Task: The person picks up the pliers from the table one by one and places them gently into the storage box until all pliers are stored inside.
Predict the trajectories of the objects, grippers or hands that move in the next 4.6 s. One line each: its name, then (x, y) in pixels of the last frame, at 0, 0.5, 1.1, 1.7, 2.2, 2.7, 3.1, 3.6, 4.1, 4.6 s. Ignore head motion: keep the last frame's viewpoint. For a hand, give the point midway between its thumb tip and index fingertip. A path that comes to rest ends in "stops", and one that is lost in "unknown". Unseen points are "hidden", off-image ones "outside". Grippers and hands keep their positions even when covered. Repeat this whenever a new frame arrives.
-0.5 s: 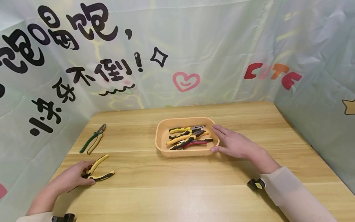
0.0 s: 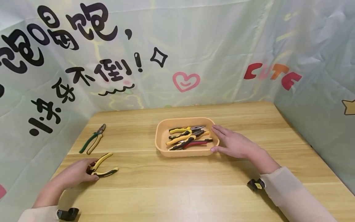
yellow and black long-nose pliers: (94, 170) (99, 163) (106, 157) (114, 147) (123, 139) (133, 133) (141, 130) (152, 129) (162, 128) (170, 130)
left hand: (101, 170) (105, 162) (113, 154) (121, 145) (130, 137) (141, 131) (149, 128) (159, 126) (169, 127) (176, 128)

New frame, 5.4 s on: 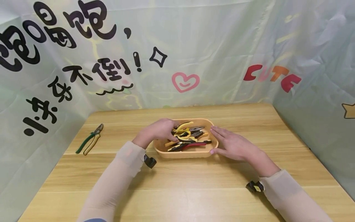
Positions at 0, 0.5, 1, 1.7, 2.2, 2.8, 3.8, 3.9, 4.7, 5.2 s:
yellow and black long-nose pliers: (177, 133) (184, 134) (188, 134) (190, 132) stops
left hand: (183, 135) (188, 134) (193, 133) (195, 131) (192, 131) (190, 129) (177, 123) (175, 123) (159, 119) (147, 120)

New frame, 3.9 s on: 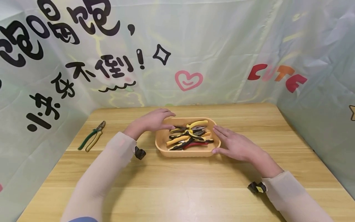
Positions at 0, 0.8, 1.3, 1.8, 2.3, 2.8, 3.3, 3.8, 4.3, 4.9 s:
left hand: (178, 121) (162, 117) (149, 119) (137, 120) (124, 122) (114, 124) (108, 126) (102, 129) (98, 130) (100, 132)

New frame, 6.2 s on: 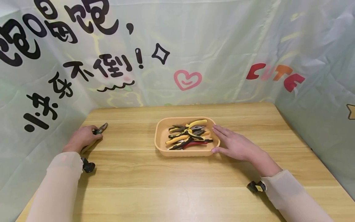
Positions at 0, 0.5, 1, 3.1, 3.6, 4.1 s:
green and yellow pliers: (97, 132) (98, 131) (102, 128) (126, 118) (134, 118) (143, 119)
left hand: (101, 133) (103, 133) (107, 130) (131, 119) (139, 120) (148, 120)

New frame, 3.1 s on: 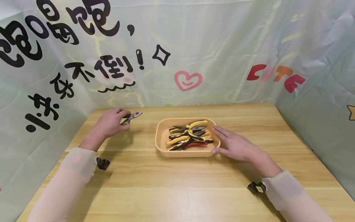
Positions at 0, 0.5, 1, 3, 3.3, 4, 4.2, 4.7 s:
green and yellow pliers: (126, 119) (134, 119) (143, 119) (175, 130) (179, 132) (186, 137) stops
left hand: (131, 119) (140, 120) (148, 121) (179, 131) (182, 133) (191, 139) stops

